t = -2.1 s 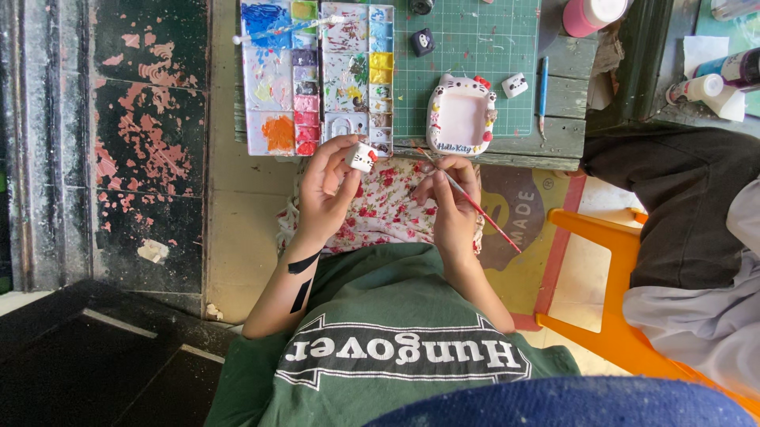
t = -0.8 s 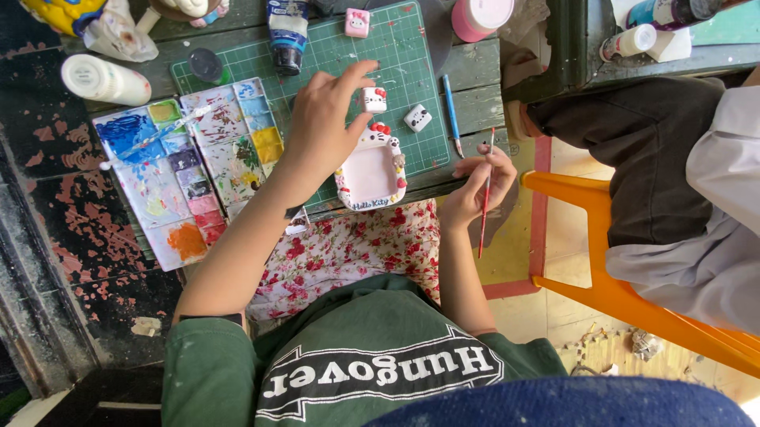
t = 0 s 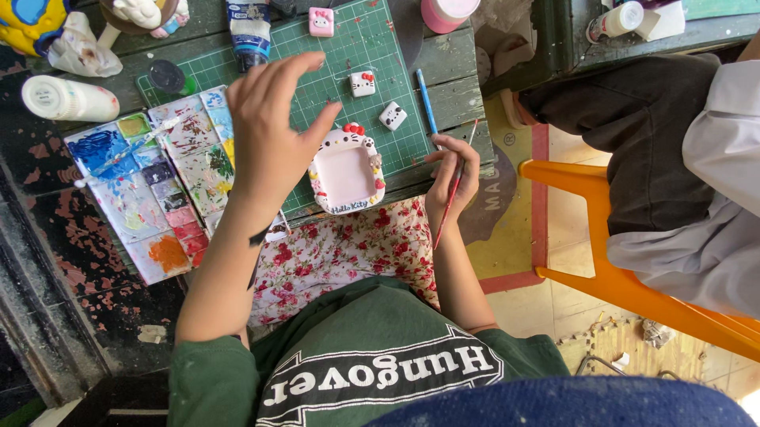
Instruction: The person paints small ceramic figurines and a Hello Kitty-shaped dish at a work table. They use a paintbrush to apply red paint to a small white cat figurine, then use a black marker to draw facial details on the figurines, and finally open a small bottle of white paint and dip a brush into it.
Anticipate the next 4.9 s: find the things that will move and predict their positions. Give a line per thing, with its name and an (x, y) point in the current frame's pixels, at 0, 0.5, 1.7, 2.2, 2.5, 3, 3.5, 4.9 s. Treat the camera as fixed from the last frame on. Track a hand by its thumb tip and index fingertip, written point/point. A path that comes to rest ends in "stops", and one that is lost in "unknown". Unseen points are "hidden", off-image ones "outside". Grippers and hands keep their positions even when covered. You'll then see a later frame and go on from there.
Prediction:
thin red paintbrush: (455, 186) (423, 148) hidden hidden hidden hidden hidden hidden
dark purple cube figurine: (269, 107) (269, 107) (269, 107) (269, 107) (269, 107) (273, 109) (265, 154) (142, 230)
left hand: (337, 110)/(315, 63) (232, 212)/(209, 194) (155, 235)/(146, 240) (162, 231)/(139, 236) (232, 180)/(214, 186) (286, 125)/(263, 83) (277, 172)/(232, 134) (169, 239)/(111, 226)
right hand: (452, 151)/(450, 141) (393, 130)/(415, 121) unknown

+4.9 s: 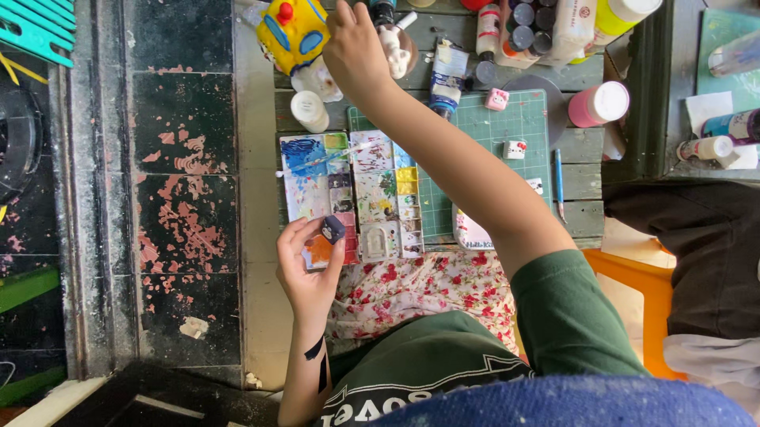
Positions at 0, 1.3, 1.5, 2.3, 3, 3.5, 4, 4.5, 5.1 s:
dark purple cube figurine: (332, 229) (343, 236) (345, 238) (388, 210) (462, 172) (462, 172) (462, 174) (482, 276) (509, 389)
white marker pen: hidden hidden hidden hidden (578, 294) (568, 284) (637, 274) (588, 286) (606, 380)
white marker cap: hidden hidden hidden hidden (556, 234) (519, 242) (475, 252) (425, 263) (455, 346)
left hand: (341, 242)/(305, 219) (351, 247)/(317, 225) (351, 250)/(319, 228) (391, 220)/(371, 191) (457, 190)/(454, 153) (512, 307)/(499, 301) (456, 194)/(448, 173) (470, 286)/(441, 273) (495, 392)/(472, 366)
right hand: (341, 50)/(345, 46) (345, 46)/(325, 23) (334, 28)/(309, 5) unknown

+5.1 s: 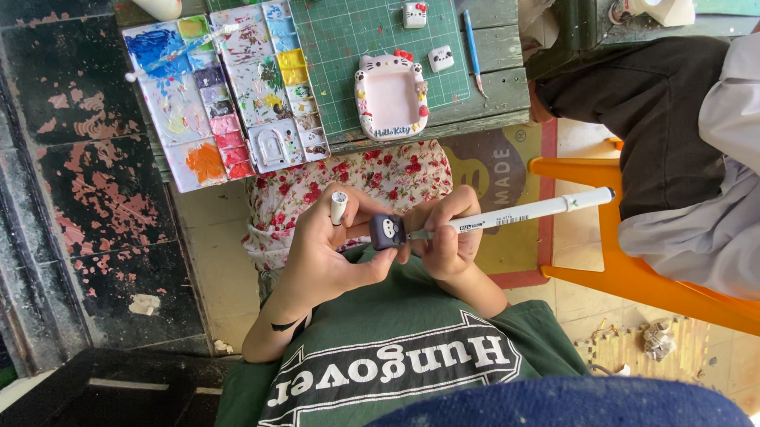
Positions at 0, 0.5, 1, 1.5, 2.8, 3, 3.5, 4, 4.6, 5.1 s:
white marker pen: (511, 216) (510, 218) (511, 211) (511, 205) (516, 213) (514, 211) (516, 202) (523, 209) (531, 218) (530, 216)
left hand: (392, 252)/(359, 225) (393, 249)/(368, 217) (393, 248)/(368, 217) (395, 248)/(359, 221) (397, 250)/(370, 219) (397, 250)/(377, 217) (398, 249)/(364, 220) stops
right hand: (446, 228)/(441, 220) (444, 233)/(440, 220) (442, 229)/(439, 218) (458, 223)/(446, 215) (457, 230)/(447, 220) (457, 228)/(447, 218) (470, 217)/(455, 211) (453, 212)/(448, 210) stops

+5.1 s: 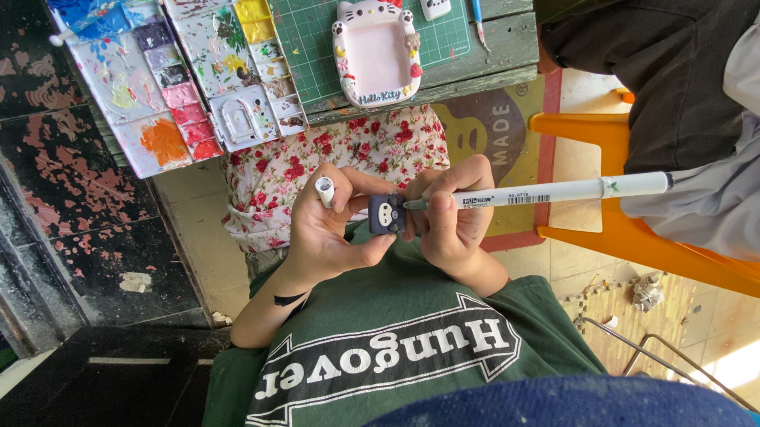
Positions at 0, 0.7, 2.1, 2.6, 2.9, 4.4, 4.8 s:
dark purple cube figurine: (386, 213) (385, 216) (388, 214) (356, 175) (361, 173) (302, 59) outside
white marker pen: (536, 193) (534, 193) (534, 221) (524, 173) (512, 176) (535, 126) (508, 114)
white marker cap: (324, 191) (324, 194) (322, 208) (291, 185) (297, 187) (276, 71) outside
left hand: (388, 238)/(343, 204) (387, 240)/(342, 208) (393, 231)/(343, 214) (367, 192)/(315, 187) (368, 189)/(320, 187) (319, 70)/(282, 53) outside
right hand: (443, 196)/(441, 189) (442, 196)/(440, 191) (450, 210)/(449, 194) (489, 149)/(482, 138) (470, 154)/(466, 147) (502, 80)/(511, 75) (480, 69)/(490, 65)

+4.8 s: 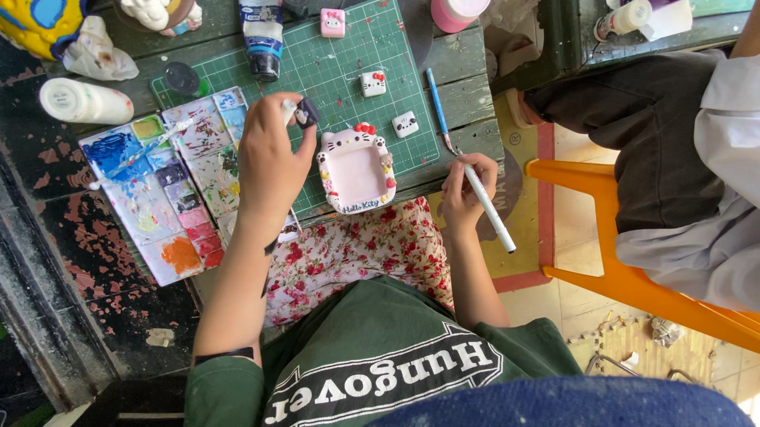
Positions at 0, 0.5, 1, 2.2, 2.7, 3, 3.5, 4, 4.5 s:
dark purple cube figurine: (305, 114) (327, 84) (327, 86) (327, 86) (327, 86) (327, 86) hidden hidden hidden
white cube figurine with black ears: (405, 123) (405, 123) (405, 123) (347, 246) (367, 279) (366, 297) (377, 313) stops
white marker pen: (486, 200) (480, 208) (429, 167) (462, 279) (434, 357) (459, 357) (474, 377) stops
white marker cap: (286, 111) (319, 60) (257, 156) (300, 261) (321, 285) (320, 295) (330, 307) stops
left hand: (314, 125)/(294, 105) (338, 89)/(315, 62) (282, 145)/(269, 157) (319, 269)/(323, 267) (330, 297)/(346, 289) (330, 317)/(341, 303) (349, 336)/(348, 316) stops
right hand: (458, 161)/(467, 158) (456, 170)/(460, 164) (400, 149)/(436, 139) (431, 236)/(447, 235) (413, 345)/(425, 310) (419, 342)/(417, 317) (423, 352)/(414, 338) (414, 348)/(412, 338) (413, 347)/(408, 339)

